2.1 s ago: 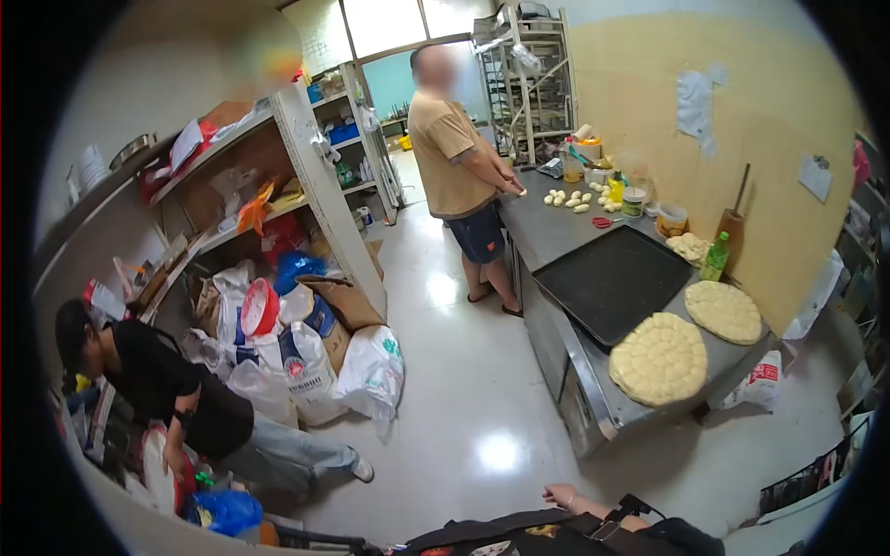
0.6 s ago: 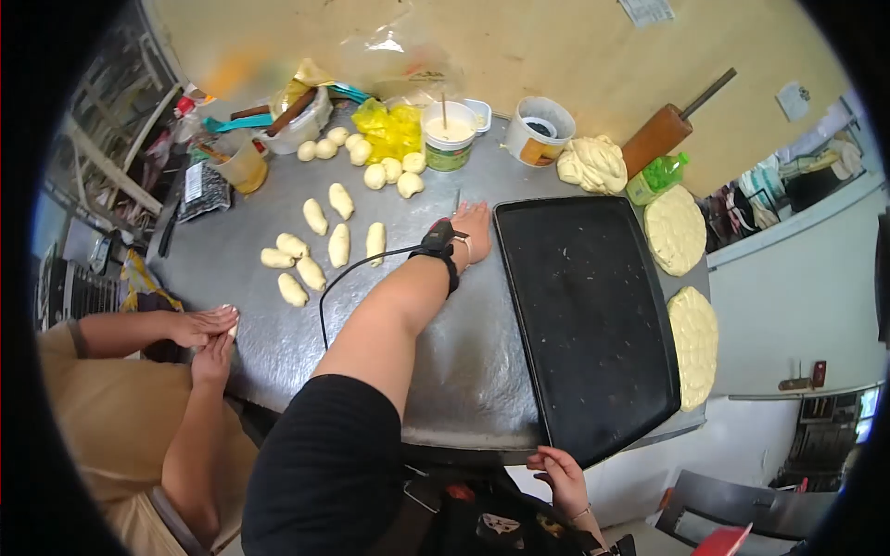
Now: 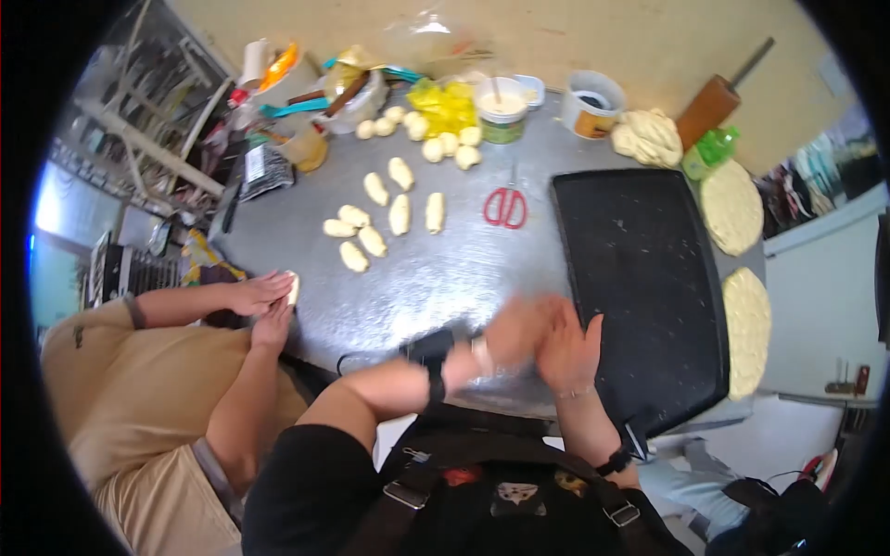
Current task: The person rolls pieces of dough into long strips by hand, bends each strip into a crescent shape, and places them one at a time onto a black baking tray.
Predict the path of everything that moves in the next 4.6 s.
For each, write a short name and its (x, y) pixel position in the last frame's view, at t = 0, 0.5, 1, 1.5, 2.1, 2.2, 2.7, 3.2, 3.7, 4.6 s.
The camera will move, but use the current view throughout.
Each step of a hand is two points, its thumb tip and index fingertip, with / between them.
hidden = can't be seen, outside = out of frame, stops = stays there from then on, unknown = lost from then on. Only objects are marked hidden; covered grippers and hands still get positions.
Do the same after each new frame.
pale dough piece: (434, 211) (495, 297) (482, 362) (481, 360) (479, 358) (476, 336) (470, 352) (476, 355) (530, 340) (587, 215)
left hand: (540, 331)/(546, 310) (479, 304)/(500, 283) (458, 373)/(468, 354) (483, 323)/(470, 287) (454, 378)/(440, 342) (447, 325)/(428, 292) (432, 323)/(412, 289) (442, 372)/(420, 330) (528, 356)/(518, 320) (571, 206)/(566, 192)
right hand: (597, 314)/(556, 295) (511, 338)/(534, 293) (506, 371)/(497, 354) (477, 323)/(483, 286) (501, 389)/(523, 347) (501, 332)/(531, 294) (507, 340)/(538, 302) (513, 385)/(543, 346) (556, 317)/(547, 321) (601, 201)/(598, 189)

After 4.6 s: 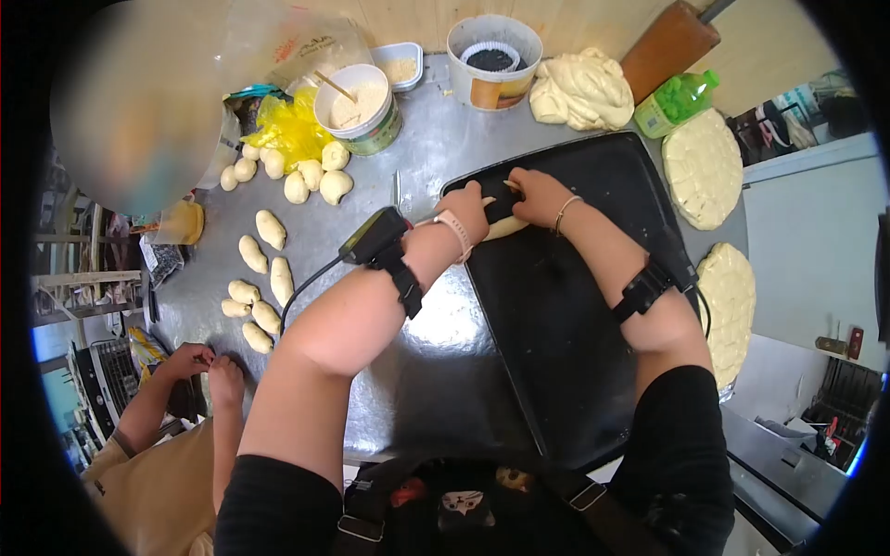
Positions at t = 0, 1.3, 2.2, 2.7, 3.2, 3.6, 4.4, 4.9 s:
pale dough piece: (281, 281) (281, 281) (426, 396) (408, 360) (393, 328) (379, 334) (398, 375) (455, 394)
left hand: (479, 222)/(470, 201) (345, 182)/(322, 171) (358, 437)/(364, 434) (357, 331)/(325, 306) (356, 330)/(314, 302) (329, 337)/(293, 315) (374, 425)/(334, 395) (418, 462)/(422, 430)
right hand: (520, 205)/(515, 187) (481, 264)/(464, 248) (401, 449)/(391, 427) (354, 328)/(366, 288) (367, 309)/(386, 264) (402, 314)/(427, 269) (429, 438)/(444, 407) (451, 415)/(455, 402)

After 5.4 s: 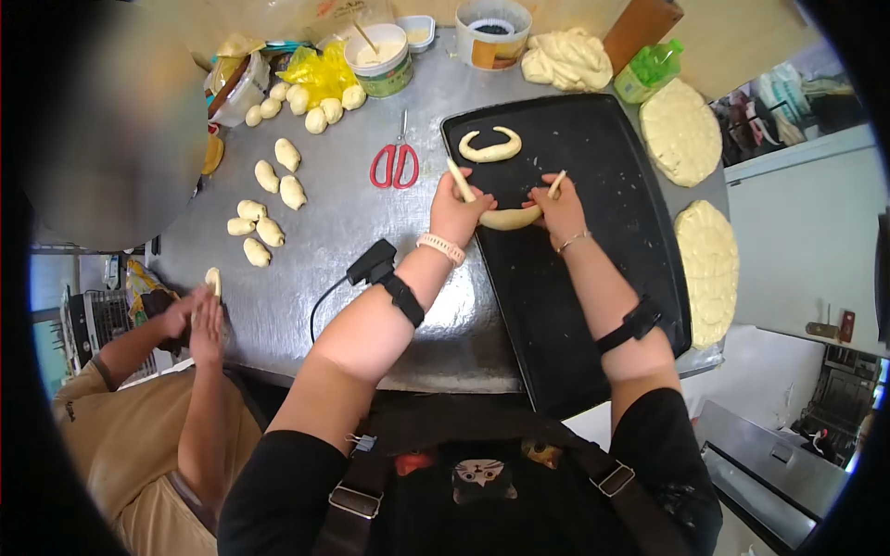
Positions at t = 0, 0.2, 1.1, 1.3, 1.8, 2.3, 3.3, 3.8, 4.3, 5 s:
pale dough piece: (509, 218) (513, 211) (515, 200) stops
pale dough piece: (292, 192) (292, 192) (292, 192) (292, 192) (288, 183) (390, 290) (372, 268) (364, 258) stops
left hand: (490, 197)/(471, 174) (491, 196)/(484, 176) (492, 177)/(482, 168) (492, 179)/(489, 173) (298, 180)/(276, 193) (377, 307)/(380, 276) (372, 272)/(352, 240) (350, 223)/(314, 201) (323, 230)/(287, 212) (306, 245)/(278, 226)
right hand: (534, 190)/(542, 178) (526, 186)/(528, 175) (526, 167)/(527, 160) (524, 168)/(524, 164) (523, 257)/(516, 249) (394, 311)/(387, 274) (366, 280)/(369, 242) unknown

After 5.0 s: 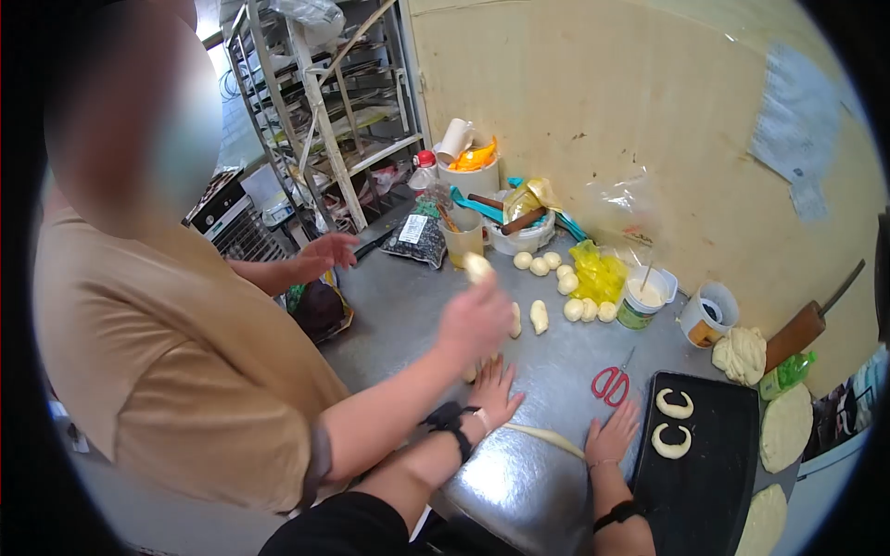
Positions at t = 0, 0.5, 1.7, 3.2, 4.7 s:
pale dough piece: (548, 436) (541, 499) (641, 534) (676, 483) (662, 483)
pale dough piece: (477, 267) (477, 267) (477, 267) (477, 267) (542, 488)
left hand: (522, 395)/(510, 364) (530, 505)/(562, 476) (640, 516)/(639, 498) (664, 495)/(675, 479) (522, 492)/(543, 480)
right hand: (590, 423)/(628, 404) (535, 519)/(577, 498) (661, 529)/(675, 520) (688, 475)/(696, 461) (561, 505)/(559, 489)

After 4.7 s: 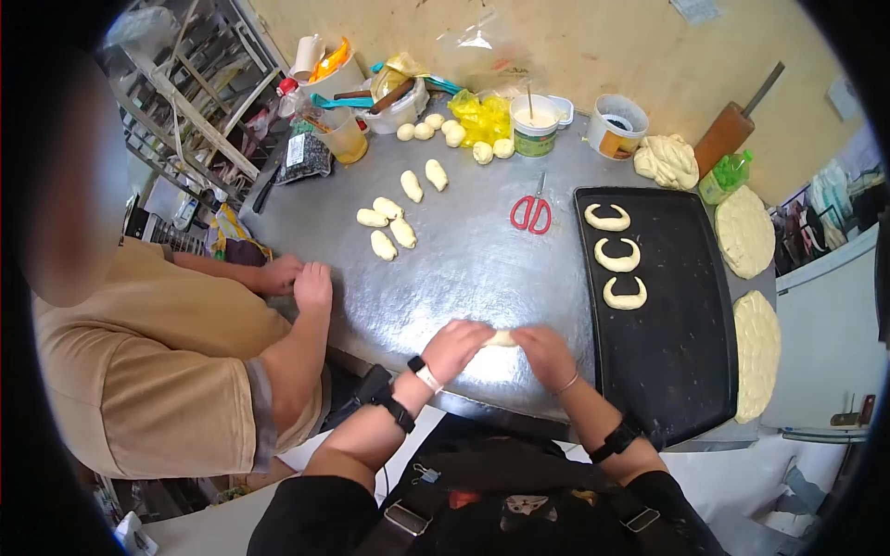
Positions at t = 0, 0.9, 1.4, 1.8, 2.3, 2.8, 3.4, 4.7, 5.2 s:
pale dough piece: (501, 338) (499, 289) (498, 292) (491, 340) (504, 348) (581, 365) (637, 353) (636, 335) (636, 335)
pale dough piece: (330, 271) (330, 271) (330, 271) (330, 271) (330, 271) (330, 271) (330, 271) (459, 193) (486, 313)
left hand: (478, 347)/(491, 327) (487, 250)/(464, 220) (464, 243)/(438, 216) (449, 296)/(432, 263) (477, 373)/(470, 326) (570, 377)/(579, 336) (628, 338)/(621, 327) (468, 200)/(445, 189) (477, 306)/(473, 282)
right hand: (522, 348)/(513, 331) (512, 257)/(545, 230) (528, 255)/(563, 229) (529, 324)/(556, 289) (525, 395)/(551, 360) (592, 353)/(584, 346) (652, 341)/(655, 328) (581, 383)/(584, 370) (543, 200)/(555, 187)

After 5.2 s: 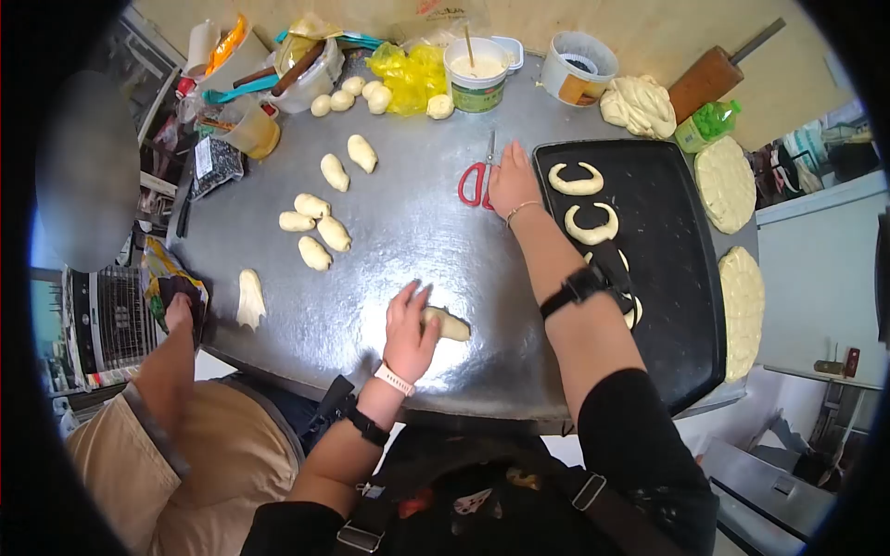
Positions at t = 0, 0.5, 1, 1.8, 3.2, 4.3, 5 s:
pale dough piece: (446, 325) (425, 336) (444, 334) (452, 350) (432, 303) (469, 339) (563, 432)
left hand: (435, 320)/(425, 291) (524, 341)/(501, 276) (442, 340)/(444, 316) (465, 354)/(443, 317) (388, 235)/(355, 208) (454, 345)/(461, 299) (532, 384)/(548, 385)
right hand: (497, 169)/(510, 150) (532, 280)/(441, 267) (455, 338)/(453, 316) (460, 355)/(454, 318) (482, 267)/(513, 226) (495, 381)/(497, 357) (573, 416)/(582, 391)

